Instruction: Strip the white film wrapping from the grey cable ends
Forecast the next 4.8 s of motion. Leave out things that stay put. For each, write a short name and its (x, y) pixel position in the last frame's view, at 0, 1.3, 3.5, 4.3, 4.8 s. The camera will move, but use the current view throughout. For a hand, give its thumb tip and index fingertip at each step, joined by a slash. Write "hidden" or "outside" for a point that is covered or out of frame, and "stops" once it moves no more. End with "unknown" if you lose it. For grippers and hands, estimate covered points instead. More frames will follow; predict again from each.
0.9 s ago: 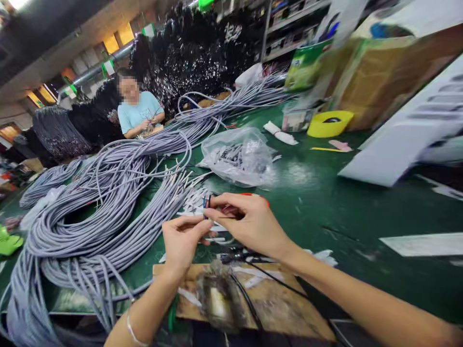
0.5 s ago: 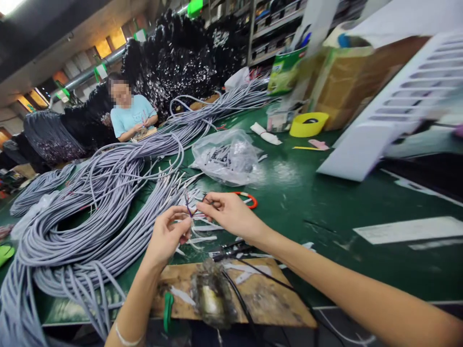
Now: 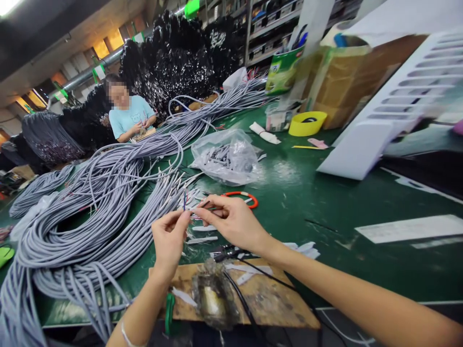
grey cable with exposed coloured wires: (184, 212) (155, 223) hidden hidden hidden
orange-handled scissors: (241, 200) (219, 201) (226, 204) stops
left hand: (191, 210)/(192, 216) (170, 212)/(166, 217) outside (175, 201)/(175, 200) (189, 193)/(191, 187)
right hand: (191, 213)/(197, 216) (224, 201)/(215, 199) (235, 250)/(228, 250) (221, 233)/(216, 232) (256, 209)/(245, 210)

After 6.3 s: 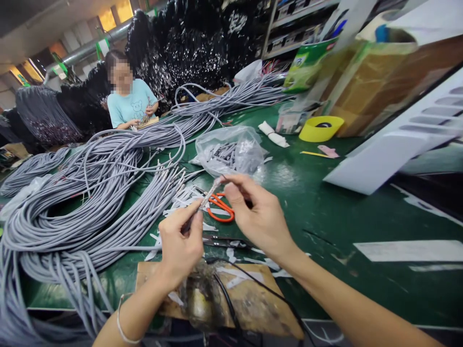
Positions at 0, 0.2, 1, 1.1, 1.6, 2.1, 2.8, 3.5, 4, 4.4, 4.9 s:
grey cable with film-wrapped end: (203, 202) (193, 199) (196, 202) (197, 203) (199, 208) (199, 203) (200, 206) (184, 204) (190, 200) (194, 205) (185, 200)
left hand: (201, 213)/(206, 201) (192, 210)/(196, 199) (195, 210)/(200, 201) (195, 210)/(201, 202) (200, 211)/(202, 211) (196, 209)/(198, 209) (200, 212)/(202, 212) (187, 205)/(193, 210) (188, 207)/(192, 209) (191, 209)/(195, 212) (186, 202)/(189, 217)
right hand: (217, 189)/(211, 190) (209, 203)/(200, 207) (204, 208)/(201, 215) (204, 208)/(201, 215) (202, 210)/(203, 214) (209, 205)/(209, 210) (207, 205)/(206, 215) (193, 242)/(188, 244) (201, 205)/(200, 210) (195, 214)/(194, 222) (199, 205)/(198, 211)

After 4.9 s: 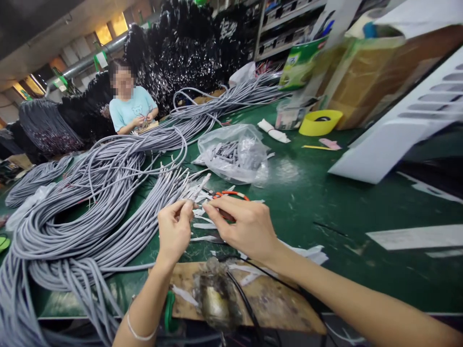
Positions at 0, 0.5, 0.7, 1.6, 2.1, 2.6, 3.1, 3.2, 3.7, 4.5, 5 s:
grey cable with film-wrapped end: (192, 199) (202, 202) (188, 198) (202, 203) (186, 203) (193, 200) (198, 203) (197, 204) (199, 204) (177, 195) (189, 206)
left hand: (194, 201)/(198, 216) (199, 207)/(201, 203) (190, 203)/(194, 203) (198, 207)/(204, 204) (189, 203)/(194, 202) (191, 202)/(202, 206) (195, 204)/(205, 209) (193, 204)/(201, 207) (197, 205)/(203, 209) (178, 195)/(181, 200) (186, 207)/(195, 213)
right hand: (207, 202)/(207, 210) (207, 202)/(208, 213) (195, 235)/(195, 239) (207, 206)/(206, 213) (194, 232)/(195, 237) (208, 199)/(207, 204) (204, 203)/(205, 214) (204, 206)/(203, 216) (203, 205)/(205, 222) (194, 215)/(204, 210) (209, 181)/(213, 193)

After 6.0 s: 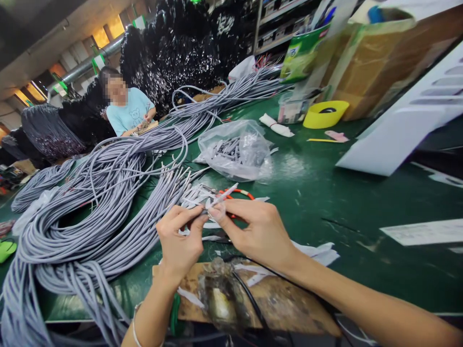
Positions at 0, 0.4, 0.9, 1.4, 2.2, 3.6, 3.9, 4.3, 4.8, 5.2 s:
grey cable with film-wrapped end: (206, 210) (199, 208) (195, 207) (212, 221) (205, 212) (201, 214) (198, 216) (197, 214) (186, 208) (201, 210)
thin dark metal pick: hidden hidden hidden hidden (234, 202) (266, 173) (225, 208) (233, 208) (237, 219) (240, 228)
left hand: (202, 213)/(208, 206) (200, 214)/(198, 206) (199, 211)/(185, 215) (211, 222)/(195, 211) (208, 214)/(203, 212) (201, 218)/(203, 190) (197, 219)/(183, 184) (209, 216)/(193, 191) (187, 208)/(194, 205) (194, 218)/(202, 198)
right hand: (211, 209)/(216, 225) (217, 207)/(214, 219) (216, 198)/(224, 199) (216, 227)/(200, 197) (204, 210)/(214, 201) (228, 174)/(228, 179) (199, 230)/(188, 213) (194, 215)/(205, 215) (198, 202)/(207, 210) (201, 240)/(214, 222)

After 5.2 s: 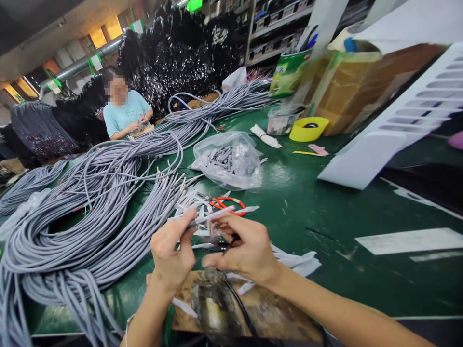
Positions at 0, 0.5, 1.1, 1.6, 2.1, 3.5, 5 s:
grey cable with film-wrapped end: (197, 222) (197, 220) (202, 223) (201, 223) (202, 226) (195, 226) (206, 230)
thin dark metal pick: (233, 241) (230, 307) hidden hidden hidden hidden hidden
left hand: (189, 229)/(198, 210) (190, 224)/(199, 216) (195, 228)/(203, 221) (194, 227)/(203, 221) (200, 231)/(205, 223) (198, 227)/(203, 223) (204, 228)/(217, 228)
right hand: (197, 253)/(208, 233) (204, 264)/(194, 270) (215, 223)/(221, 226) (215, 223)/(221, 227) (217, 214)/(221, 229) (246, 215)/(252, 212) (218, 224)/(217, 235)

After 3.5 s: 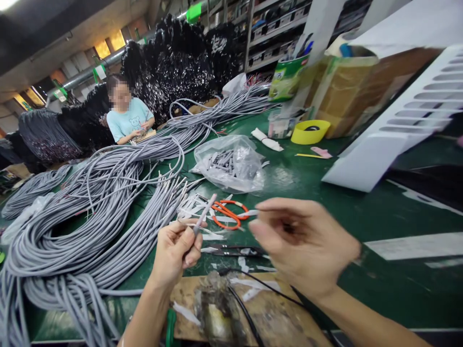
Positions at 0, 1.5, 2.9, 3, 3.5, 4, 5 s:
grey cable with film-wrapped end: (197, 228) (208, 233) (205, 231) (205, 229) (205, 232) (192, 225) (189, 229)
left hand: (199, 229)/(205, 226) (205, 230)/(219, 231) (207, 233)/(204, 227) (206, 232)/(202, 229) (206, 233)/(204, 244) (195, 231)/(180, 241) (184, 226)/(180, 244)
right hand: (247, 217)/(253, 213) (220, 226)/(219, 238) (210, 226)/(217, 240) (213, 223)/(222, 240) (242, 202)/(251, 223) (187, 233)/(190, 224) (197, 231)/(185, 231)

